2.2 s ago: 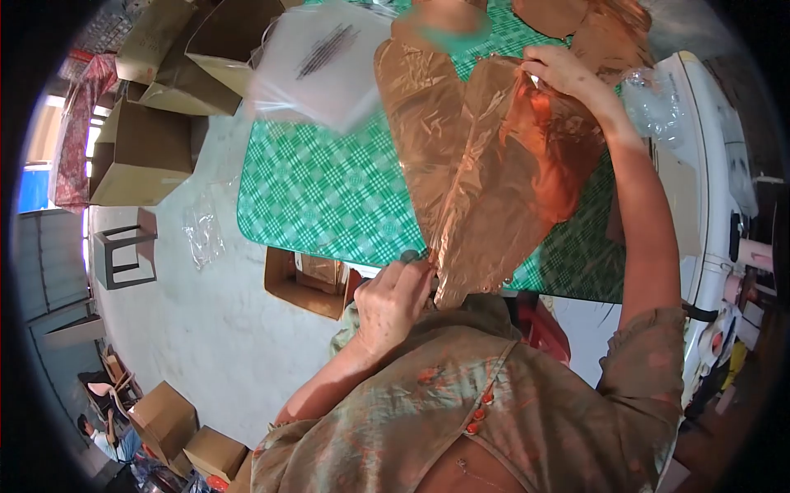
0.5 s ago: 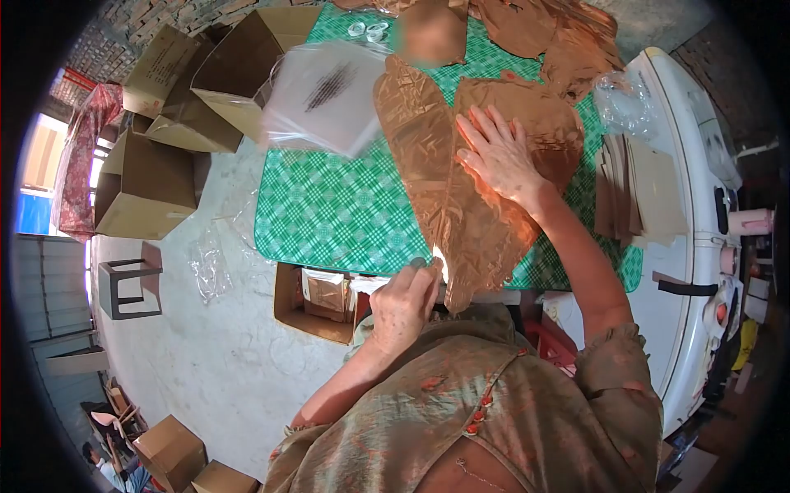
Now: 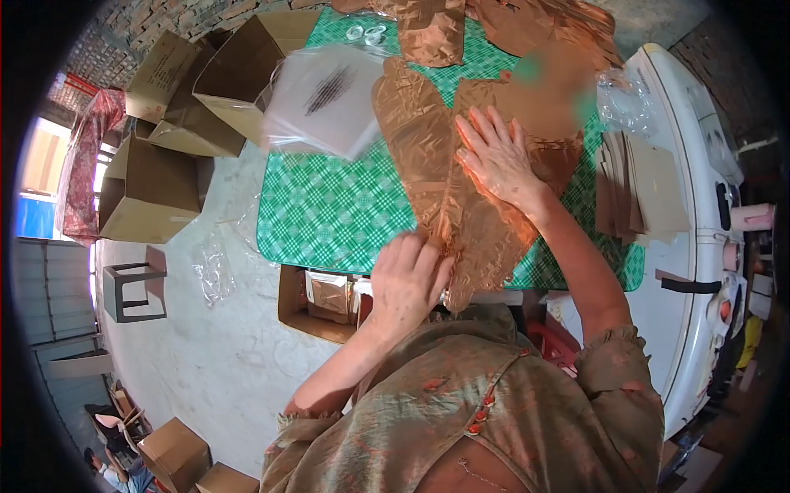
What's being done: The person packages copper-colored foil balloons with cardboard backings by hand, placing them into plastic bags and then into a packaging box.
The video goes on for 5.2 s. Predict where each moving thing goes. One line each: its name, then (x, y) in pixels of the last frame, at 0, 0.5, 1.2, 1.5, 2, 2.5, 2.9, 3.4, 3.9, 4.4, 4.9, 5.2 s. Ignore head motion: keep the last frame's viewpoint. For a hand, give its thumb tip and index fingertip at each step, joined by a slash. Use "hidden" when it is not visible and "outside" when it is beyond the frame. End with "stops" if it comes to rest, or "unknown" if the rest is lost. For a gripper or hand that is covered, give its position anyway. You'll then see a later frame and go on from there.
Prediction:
copper foil balloon: (479, 185) (479, 179) (482, 179) (480, 181) (480, 177) (484, 176) (496, 186) (495, 190) (501, 189) stops
right hand: (463, 153)/(464, 118) (463, 150)/(464, 115) (481, 134)/(480, 99) unknown

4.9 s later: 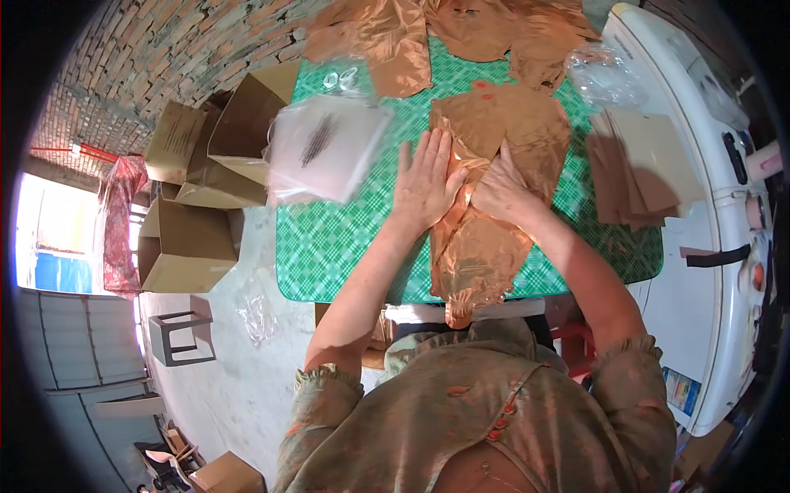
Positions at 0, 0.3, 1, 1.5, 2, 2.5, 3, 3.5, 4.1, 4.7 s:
left hand: (465, 171)/(443, 135) (464, 173)/(449, 135) (468, 178)/(452, 140) (460, 185)/(450, 146) (455, 219)/(454, 177) (468, 214)/(457, 156) (489, 177)/(468, 132) (489, 180)/(475, 139) stops
right hand: (466, 173)/(452, 137) (468, 167)/(459, 134) (452, 159)/(447, 130) (460, 150)/(455, 120) (462, 151)/(456, 121) (466, 151)/(457, 120) (463, 149)/(457, 120) (531, 118)/(547, 101) (538, 99)/(550, 99) (464, 87)/(474, 93)

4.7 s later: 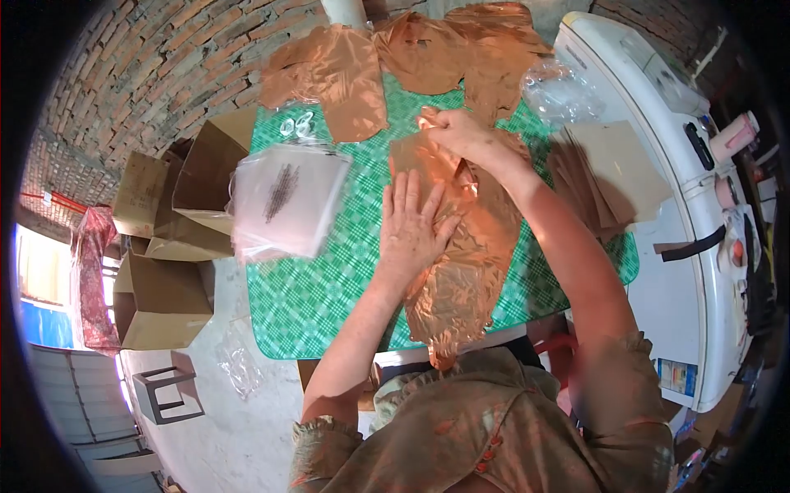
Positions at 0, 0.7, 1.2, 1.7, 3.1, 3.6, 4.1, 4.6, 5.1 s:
left hand: (455, 218)/(438, 179) (457, 218)/(431, 178) (456, 218)/(431, 177) (456, 218)/(434, 181) (455, 218)/(435, 175) (456, 219)/(433, 174) (456, 219)/(436, 175) (459, 219)/(438, 176) (456, 193)/(445, 156)
right hand: (421, 125)/(431, 129) (476, 152)/(464, 129) (468, 149)/(472, 120) (453, 162)/(456, 129) (482, 160)/(481, 131) (469, 176)/(468, 143) (458, 179)/(454, 146) (451, 180)/(449, 149) (452, 178)/(449, 152)

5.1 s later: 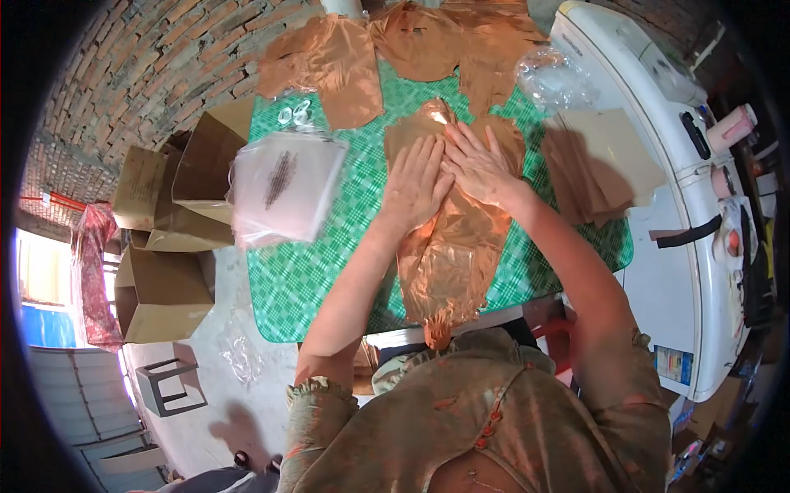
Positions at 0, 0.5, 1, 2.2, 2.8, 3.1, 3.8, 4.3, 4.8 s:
right hand: (446, 162)/(444, 137) (452, 133)/(443, 109) (472, 146)/(471, 116) (460, 163)/(456, 136) (424, 133)/(417, 109) (435, 129)/(429, 105) (493, 127)/(501, 127) (452, 119)/(453, 118) (505, 175)/(491, 153)

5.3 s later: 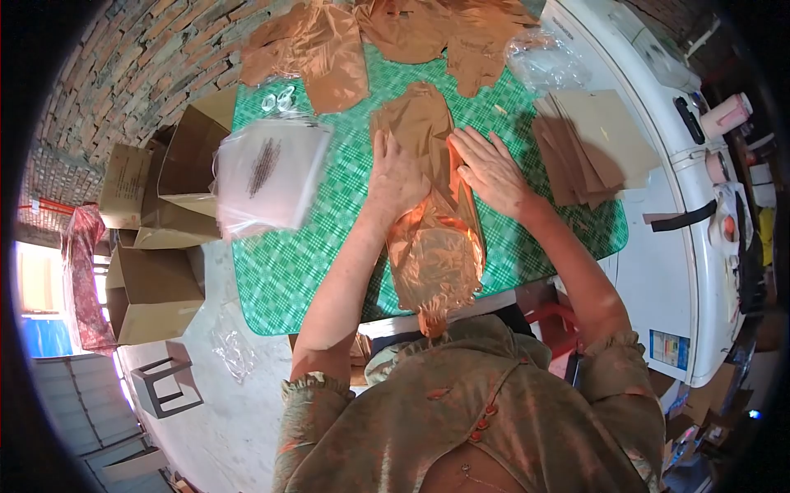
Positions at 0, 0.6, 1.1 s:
right hand: (464, 168)/(456, 135) (451, 172)/(448, 136) (448, 175)/(445, 136)

